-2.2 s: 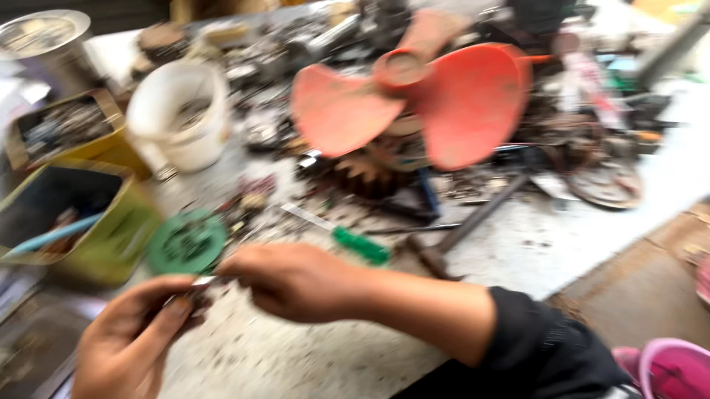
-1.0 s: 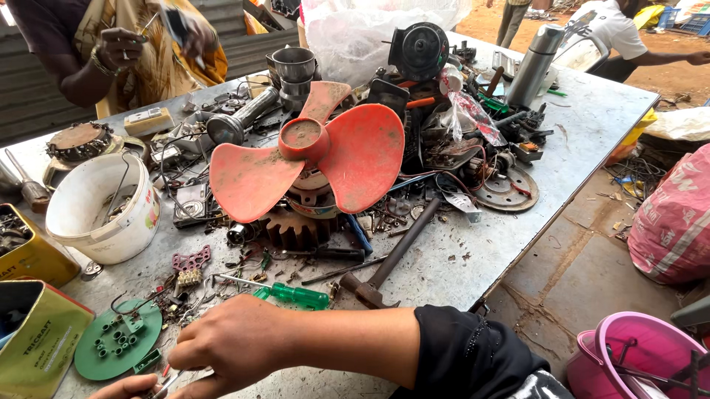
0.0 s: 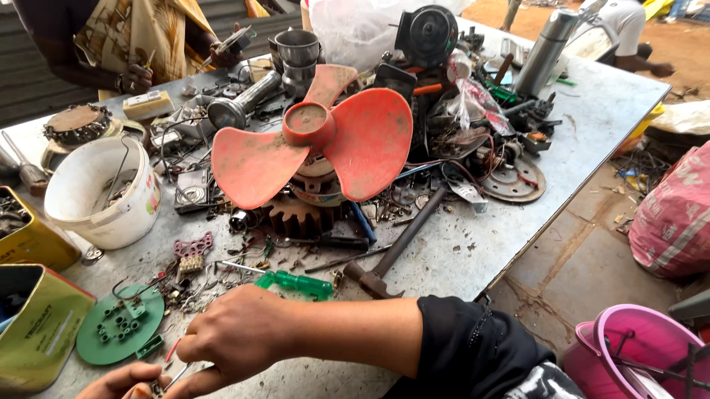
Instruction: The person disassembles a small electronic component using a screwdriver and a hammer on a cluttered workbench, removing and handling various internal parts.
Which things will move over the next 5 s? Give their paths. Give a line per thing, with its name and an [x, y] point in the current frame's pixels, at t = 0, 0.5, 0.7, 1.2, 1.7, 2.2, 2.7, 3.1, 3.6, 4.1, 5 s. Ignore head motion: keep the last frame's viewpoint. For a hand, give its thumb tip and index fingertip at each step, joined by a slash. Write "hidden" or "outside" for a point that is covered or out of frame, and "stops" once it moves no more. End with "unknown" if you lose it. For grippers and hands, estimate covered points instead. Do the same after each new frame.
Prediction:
small green-handled screwdriver: [213, 336] [214, 339] [215, 340] [214, 345] [218, 333] [216, 341] [215, 340] [216, 325] [210, 349] [225, 329] [228, 332]
small metal electronic component: [156, 388] [162, 390] [160, 390] [156, 394] [165, 386] [162, 395] [168, 390] [165, 384] [172, 394] [178, 384] [187, 385]
left hand: [150, 376]/[161, 361] [157, 381]/[165, 369] [156, 380]/[165, 368] [154, 383]/[163, 369] [157, 382]/[168, 365] [147, 388]/[158, 374] [148, 386]/[153, 377] [145, 387]/[155, 374] [149, 396]/[163, 374] [157, 393]/[175, 367] [170, 394]/[195, 370]
right hand: outside/[216, 360] outside/[208, 360] outside/[213, 363] outside/[212, 372] outside/[223, 354] outside/[224, 367] outside/[222, 372] outside/[216, 344] outside/[226, 362] outside/[224, 348] outside/[227, 356]

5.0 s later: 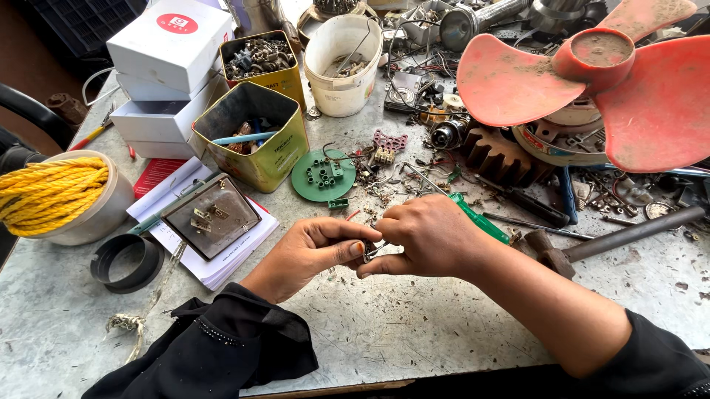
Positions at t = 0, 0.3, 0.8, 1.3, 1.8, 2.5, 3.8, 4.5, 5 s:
small metal electronic component: [368, 248] [368, 252] [368, 255] [369, 256] [367, 257] [360, 223] [363, 229] [368, 232] [360, 218]
left hand: [358, 248]/[375, 240] [358, 250]/[374, 243] [360, 250]/[375, 244] [361, 252]/[376, 247] [356, 248]/[367, 245] [350, 228]/[356, 210] [366, 245]/[359, 225] [363, 242]/[362, 223] [348, 224]/[357, 208]
right hand: [366, 278]/[401, 245] [362, 278]/[400, 251] [366, 283]/[410, 246] [365, 283]/[410, 248] [369, 277]/[408, 248] [372, 238]/[374, 225] [377, 233]/[371, 220] [377, 238]/[377, 225] [378, 231]/[372, 213]

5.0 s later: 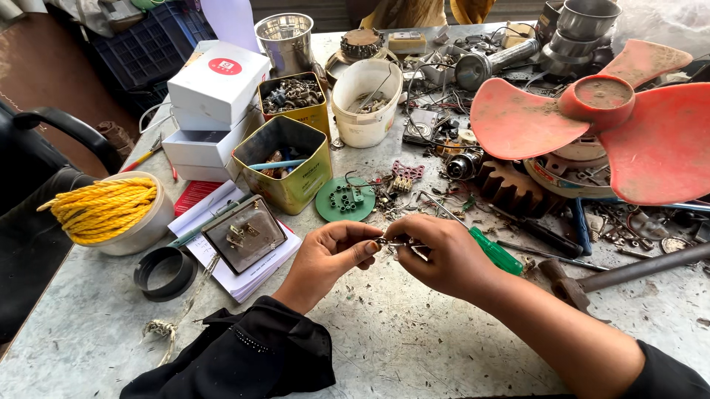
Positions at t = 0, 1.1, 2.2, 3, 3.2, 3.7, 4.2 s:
small green-handled screwdriver: [422, 246] [412, 241] [415, 238] outside stops
small metal electronic component: [380, 242] [367, 236] [367, 232] hidden hidden hidden hidden
left hand: [370, 246]/[378, 232] [356, 234]/[366, 227] [361, 237]/[365, 216] [327, 379]/[327, 370] [327, 393]/[324, 387] [298, 386]/[296, 378] [317, 390]/[317, 385]
right hand: [397, 254]/[393, 237] [402, 247]/[387, 231] [397, 241]/[383, 229] outside outside outside [422, 374]/[432, 368]

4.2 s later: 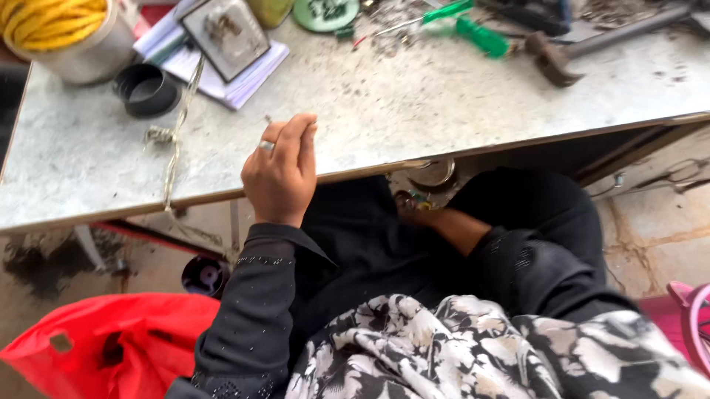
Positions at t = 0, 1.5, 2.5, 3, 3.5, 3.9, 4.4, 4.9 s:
small green-handled screwdriver: [427, 18] [427, 18] outside outside outside outside outside [442, 1]
small metal electronic component: hidden [338, 82] outside outside outside outside outside outside
left hand: [309, 125]/[307, 117] [329, 91]/[332, 75] outside outside outside outside outside outside
right hand: [411, 191]/[419, 189] [468, 127]/[450, 109] outside outside [427, 1]/outside [421, 2]/outside [418, 1]/outside outside/[402, 3]

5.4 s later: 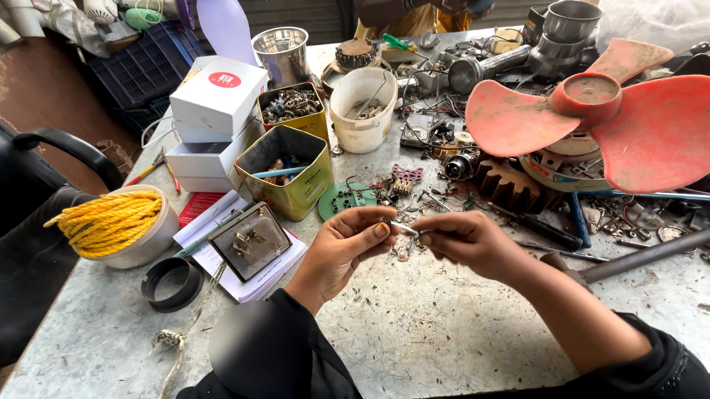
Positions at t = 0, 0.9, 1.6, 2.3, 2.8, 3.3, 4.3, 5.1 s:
small green-handled screwdriver: [435, 241] [448, 245] [438, 250] [430, 249] [431, 229] stops
small metal electronic component: [389, 223] [407, 232] [411, 242] [398, 227] [376, 209] stops
left hand: [379, 226]/[393, 211] [396, 237]/[399, 227] [403, 248]/[409, 236] [389, 232]/[395, 218] [364, 214]/[371, 202] [367, 216]/[372, 203] [372, 217]/[378, 203] [370, 214]/[379, 207]
right hand: [423, 243]/[405, 233] [424, 237]/[416, 222] [420, 247]/[420, 235] [429, 262]/[429, 237] [432, 236]/[425, 218] [421, 242]/[407, 218] [424, 238]/[406, 217] [420, 241]/[402, 208]

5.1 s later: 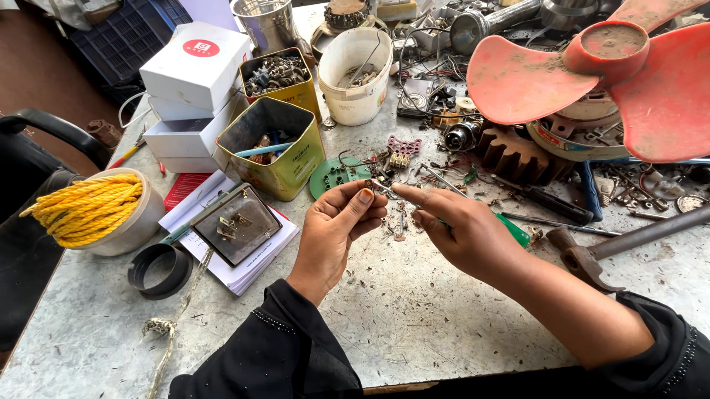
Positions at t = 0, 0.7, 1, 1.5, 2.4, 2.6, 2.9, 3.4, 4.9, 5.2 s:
small green-handled screwdriver: [422, 207] [420, 208] [420, 206] [422, 207] [414, 222] [415, 223] [426, 215] [420, 222] [445, 229] [443, 231]
small metal electronic component: [373, 186] [375, 191] [377, 190] [377, 191] [371, 192] [373, 193] [376, 194] [374, 192] [382, 205] [381, 205]
left hand: [362, 193]/[372, 185] [366, 197]/[371, 185] [369, 199]/[374, 185] [373, 201]/[373, 179] [376, 203]/[377, 181] [377, 204]/[377, 183] [379, 204]/[380, 183] [373, 204]/[378, 182] [376, 211]/[393, 195] [378, 213]/[395, 197]
right hand: [415, 221]/[395, 186] [421, 222]/[393, 185] [418, 221]/[392, 186] [417, 223]/[391, 188] [404, 228]/[386, 194] [405, 226]/[386, 198] [411, 222]/[389, 196] [410, 223]/[390, 201] [438, 227]/[408, 214] [433, 228]/[405, 218]

